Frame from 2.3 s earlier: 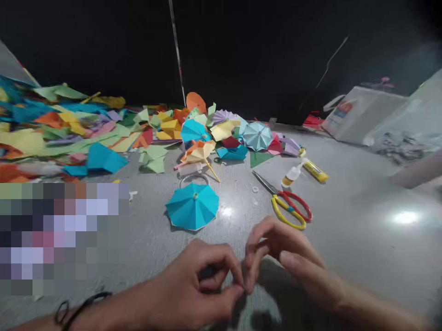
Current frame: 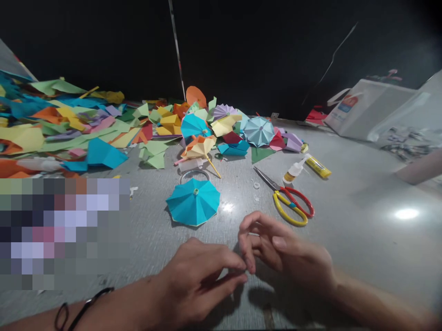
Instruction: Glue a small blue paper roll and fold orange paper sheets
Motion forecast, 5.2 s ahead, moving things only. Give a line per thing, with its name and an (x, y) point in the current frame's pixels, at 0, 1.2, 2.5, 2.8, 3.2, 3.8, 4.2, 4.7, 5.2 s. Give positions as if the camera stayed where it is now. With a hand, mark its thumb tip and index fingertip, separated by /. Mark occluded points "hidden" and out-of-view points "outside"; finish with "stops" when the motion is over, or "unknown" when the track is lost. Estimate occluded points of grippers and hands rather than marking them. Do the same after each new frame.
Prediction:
small blue paper roll: hidden hidden (238, 257) (237, 245) (238, 241) (234, 236) (237, 237) (238, 241) (240, 249)
white glue bottle with yellow label: (294, 172) (294, 172) (294, 172) (294, 172) (294, 172) (294, 166) (282, 190) (280, 204) (282, 201)
left hand: (238, 274)/(246, 276) (227, 285)/(241, 297) (226, 244)/(246, 239) (240, 245)/(244, 230) (244, 235)/(242, 236) (247, 243)/(235, 233) (239, 234)/(238, 237) (242, 244)/(237, 241) (247, 256)/(243, 248)
right hand: (275, 244)/(249, 233) (264, 246)/(241, 242) (255, 235)/(244, 234) (247, 251)/(239, 244) (322, 163)/(318, 160) (285, 172)/(289, 173) (281, 187)/(279, 185) (264, 205)/(271, 209) (266, 200)/(285, 214)

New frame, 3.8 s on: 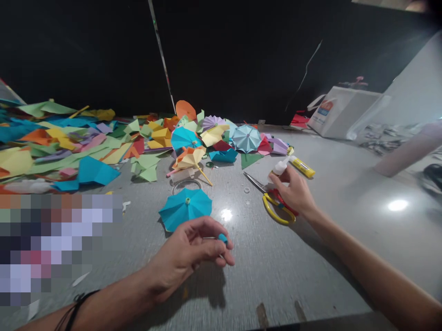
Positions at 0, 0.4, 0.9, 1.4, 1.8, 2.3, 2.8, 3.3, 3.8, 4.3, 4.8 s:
small blue paper roll: (223, 239) (226, 239) (227, 243) (230, 250) (231, 254) (235, 260) stops
white glue bottle with yellow label: (279, 169) (267, 192) (267, 205) (268, 202) (273, 206) (269, 226) (265, 228) stops
left hand: (234, 244)/(224, 236) (226, 236)/(227, 240) (230, 245)/(226, 244) (235, 256)/(233, 250) (237, 258)/(233, 253) (242, 267)/(232, 262) (242, 266)/(231, 260) (245, 267)/(236, 266) (245, 265)/(234, 263) stops
right hand: (271, 175)/(275, 176) (265, 189)/(264, 188) (252, 207)/(259, 211) (253, 203)/(271, 214) (260, 202)/(274, 218) (271, 211)/(276, 235) (264, 215)/(271, 237) (256, 217)/(271, 241) (259, 210)/(273, 239) stops

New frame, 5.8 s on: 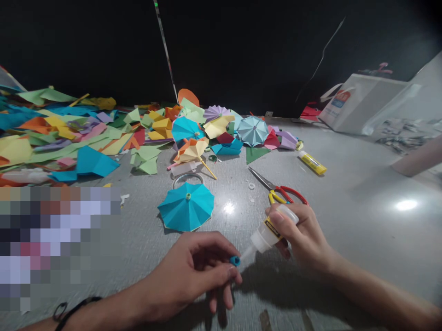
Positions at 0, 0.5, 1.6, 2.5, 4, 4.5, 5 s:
left hand: (247, 269)/(237, 262) (245, 274)/(233, 264) (246, 282)/(235, 271) (245, 277)/(235, 271) (242, 279)/(238, 275) (237, 279)/(237, 274) (237, 277)/(235, 273)

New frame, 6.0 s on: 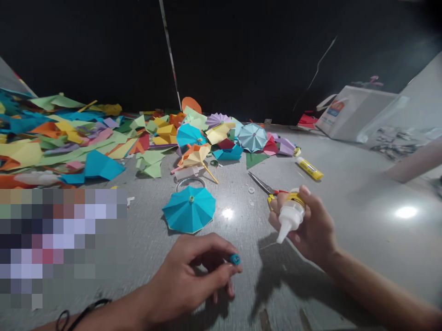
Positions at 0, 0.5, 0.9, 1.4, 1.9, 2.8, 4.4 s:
white glue bottle with yellow label: (291, 212) (275, 231) (275, 236) (274, 238) (276, 235) (275, 243) (282, 175)
left hand: (239, 267)/(238, 264) (237, 266)/(240, 264) (238, 269)/(240, 270) (236, 269)/(239, 271) (237, 269)/(240, 269) (234, 269)/(239, 270) (233, 268)/(247, 266)
right hand: (298, 186)/(288, 218) (277, 214)/(276, 241) (274, 223)/(280, 248) (274, 225)/(279, 250) (275, 220)/(282, 250) (274, 232)/(280, 256) (275, 183)/(277, 177)

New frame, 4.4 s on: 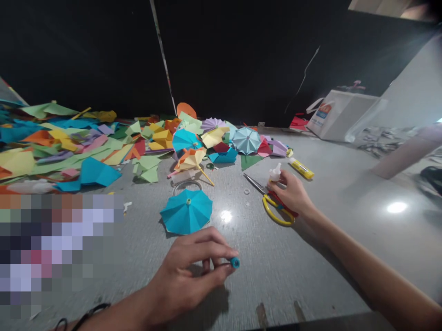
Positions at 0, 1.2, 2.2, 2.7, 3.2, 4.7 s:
small blue paper roll: (235, 263) (234, 259) (233, 247) (231, 249) (233, 254) (233, 253)
left hand: (229, 264)/(242, 261) (227, 258)/(237, 257) (230, 258)/(235, 250) (233, 254)/(235, 251) (230, 257)/(236, 256) (230, 256)/(236, 255)
right hand: (268, 183)/(271, 178) (240, 274)/(232, 233) (242, 246)/(238, 228) (242, 258)/(235, 248) (251, 246)/(241, 237) (241, 248)/(233, 234)

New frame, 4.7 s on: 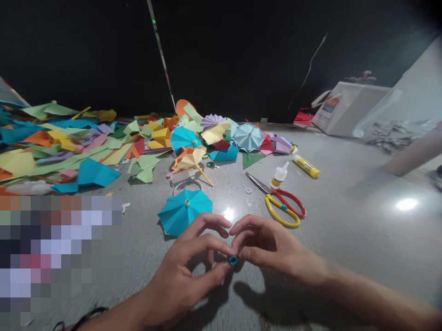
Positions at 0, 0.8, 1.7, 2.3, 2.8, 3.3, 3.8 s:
small blue paper roll: (233, 259) (228, 256) (229, 256) (220, 243) (216, 241) (225, 280) (227, 296)
left hand: (230, 262)/(236, 262) (225, 262)/(228, 260) (229, 259)/(226, 261) (219, 240)/(218, 245) (215, 240)/(215, 248) (224, 284)/(222, 276) (224, 308)/(222, 286)
right hand: (242, 256)/(233, 239) (235, 259)/(230, 249) (236, 268)/(238, 272) (264, 247)/(264, 256) (257, 231)/(255, 240) (242, 217)/(241, 218) (147, 183)/(155, 170)

